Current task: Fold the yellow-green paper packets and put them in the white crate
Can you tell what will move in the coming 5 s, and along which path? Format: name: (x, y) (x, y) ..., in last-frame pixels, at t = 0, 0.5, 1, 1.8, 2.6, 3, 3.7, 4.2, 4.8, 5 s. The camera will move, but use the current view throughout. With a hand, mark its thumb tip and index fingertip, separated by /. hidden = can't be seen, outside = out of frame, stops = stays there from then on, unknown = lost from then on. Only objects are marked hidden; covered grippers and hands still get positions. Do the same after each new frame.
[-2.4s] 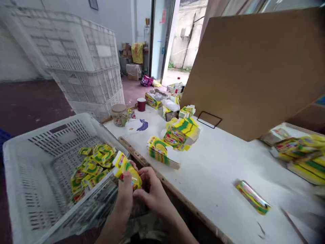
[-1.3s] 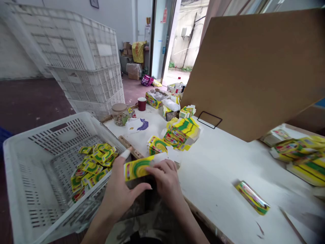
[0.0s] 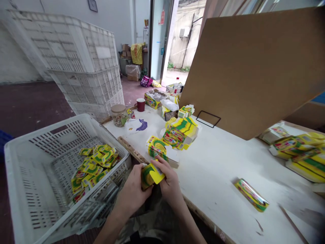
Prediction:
right hand: (154, 176)/(148, 162) (151, 183)/(146, 170) (152, 174)/(146, 166) (145, 182)/(146, 159) (145, 181)/(143, 177) (145, 181)/(143, 180) (144, 182)/(142, 178) (145, 182)/(141, 167) (144, 182)/(144, 159) (144, 182)/(141, 170)

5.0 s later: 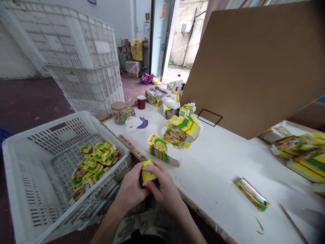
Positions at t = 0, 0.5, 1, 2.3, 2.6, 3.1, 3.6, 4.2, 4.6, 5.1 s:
left hand: (147, 184)/(151, 164) (150, 185)/(152, 166) (150, 185)/(152, 166) (152, 183)/(151, 165) (150, 184)/(150, 166) (151, 182)/(148, 164) (148, 182)/(147, 162) (151, 178)/(144, 161) (147, 176)/(141, 161) (134, 171)/(127, 161)
right hand: (146, 182)/(143, 169) (147, 181)/(146, 180) (146, 182)/(146, 182) (148, 181)/(155, 155) (146, 183)/(148, 160) (150, 180)/(148, 180) (148, 183)/(145, 172) (152, 173)/(153, 155) (152, 168)/(149, 156) (165, 154)/(168, 150)

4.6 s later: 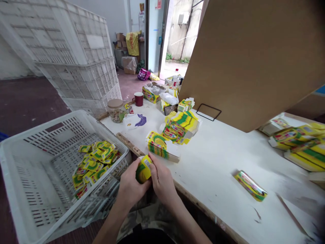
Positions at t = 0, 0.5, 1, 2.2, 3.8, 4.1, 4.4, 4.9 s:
yellow-green paper packet: (160, 141) (160, 140) (148, 147) (138, 171) (123, 157) hidden hidden hidden
yellow-green paper packet: hidden hidden (159, 139) (159, 139) (159, 139) (160, 137) (131, 165) (134, 166)
left hand: (147, 173)/(140, 158) (133, 168)/(126, 159) (142, 170)/(140, 156) (140, 184)/(131, 156) (131, 164)/(116, 153) (132, 168)/(123, 159) (129, 163)/(133, 157) (130, 164)/(129, 162)
right hand: (151, 165)/(148, 153) (164, 150)/(167, 146) (155, 159)/(158, 159) (147, 177)/(138, 178) (160, 150)/(164, 143) (165, 148)/(165, 144) (139, 180)/(145, 170) (146, 170)/(145, 168)

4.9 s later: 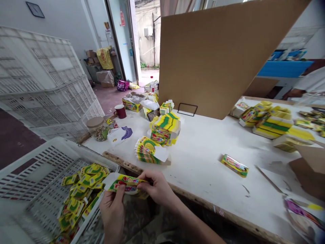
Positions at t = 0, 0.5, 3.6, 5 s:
yellow-green paper packet: (125, 184) (137, 181) hidden hidden
yellow-green paper packet: (150, 147) (150, 147) (123, 183) (135, 185)
left hand: (120, 184)/(119, 181) (143, 188)/(133, 171) (117, 186)/(120, 182) (140, 190)/(132, 176)
right hand: (138, 185)/(137, 183) (143, 183)/(146, 161) (131, 193)/(134, 187) (143, 185)/(135, 174)

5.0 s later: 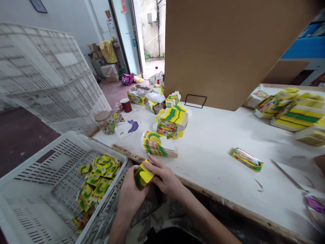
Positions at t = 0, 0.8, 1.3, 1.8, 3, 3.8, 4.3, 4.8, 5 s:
yellow-green paper packet: (143, 176) (136, 175) hidden hidden hidden hidden hidden hidden hidden
yellow-green paper packet: (156, 141) (156, 141) (154, 138) (124, 177) (149, 177) (145, 173) hidden hidden hidden
yellow-green paper packet: hidden hidden hidden (155, 141) (155, 141) (155, 141) (155, 140) (121, 179) (127, 175)
left hand: (147, 181)/(140, 167) (141, 179)/(130, 168) (134, 177)/(125, 168) (115, 173)/(125, 171) (153, 182)/(144, 168) (148, 181)/(140, 169) unknown
right hand: (151, 176)/(142, 165) (143, 171)/(140, 153) (158, 146)/(158, 142) (131, 195)/(136, 177) (147, 172)/(145, 157) (151, 176)/(147, 166) (158, 144)/(159, 140) (130, 201)/(136, 179) (137, 186)/(138, 175)

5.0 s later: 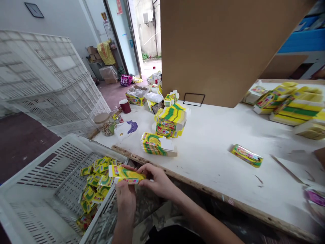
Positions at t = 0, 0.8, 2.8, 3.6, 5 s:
yellow-green paper packet: (127, 175) (147, 170) hidden hidden hidden
yellow-green paper packet: (155, 141) (155, 141) (154, 141) (127, 172) (147, 173)
left hand: (122, 173)/(129, 169) (153, 179)/(142, 165) (125, 171)/(113, 166) unknown
right hand: (137, 186)/(138, 175) (152, 166)/(150, 152) (160, 144)/(160, 141) (136, 186)/(140, 174) (153, 171)/(143, 163)

